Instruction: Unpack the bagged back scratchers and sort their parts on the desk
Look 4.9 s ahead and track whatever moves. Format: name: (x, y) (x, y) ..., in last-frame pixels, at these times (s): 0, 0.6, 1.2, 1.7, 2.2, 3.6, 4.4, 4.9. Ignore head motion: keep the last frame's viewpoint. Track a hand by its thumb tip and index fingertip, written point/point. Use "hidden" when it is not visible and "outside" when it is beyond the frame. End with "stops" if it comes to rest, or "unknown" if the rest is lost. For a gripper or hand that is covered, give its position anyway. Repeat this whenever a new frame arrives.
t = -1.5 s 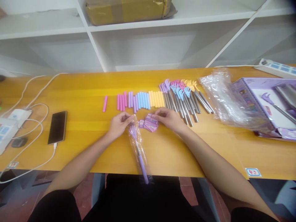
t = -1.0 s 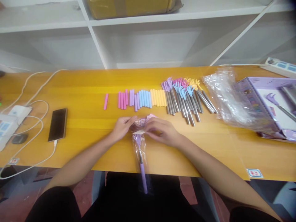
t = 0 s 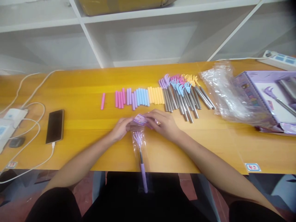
purple folded header card: (139, 121) (141, 119) (139, 123) (137, 123) (137, 125) (139, 124) (140, 126) (141, 127)
left hand: (136, 117)/(141, 122) (137, 118)/(136, 117) (137, 118)/(135, 118) (136, 117)/(134, 116) (135, 115)/(133, 116) (143, 129)/(145, 123) (139, 120)/(145, 123) (145, 126)/(144, 128)
right hand: (147, 119)/(142, 117) (149, 117)/(147, 118) (146, 124)/(139, 123) (145, 127)/(137, 126) (146, 124)/(138, 120) (149, 131)/(147, 134) (144, 129)/(140, 124) (142, 124)/(142, 121)

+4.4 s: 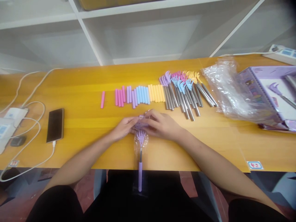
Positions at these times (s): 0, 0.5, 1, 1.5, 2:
purple back scratcher in clear bag: (141, 158) (141, 160) (141, 162) (142, 164) (139, 169)
purple folded header card: (140, 124) (141, 126) (142, 125) (143, 127) (135, 129)
left hand: (139, 119)/(145, 121) (145, 125)/(144, 126) (145, 131)/(146, 127) (143, 132)/(143, 129) (142, 137)/(137, 131)
right hand: (144, 128)/(140, 123) (142, 123)/(142, 120) (143, 129)/(140, 122) (146, 131)/(140, 124) (136, 166)/(140, 163)

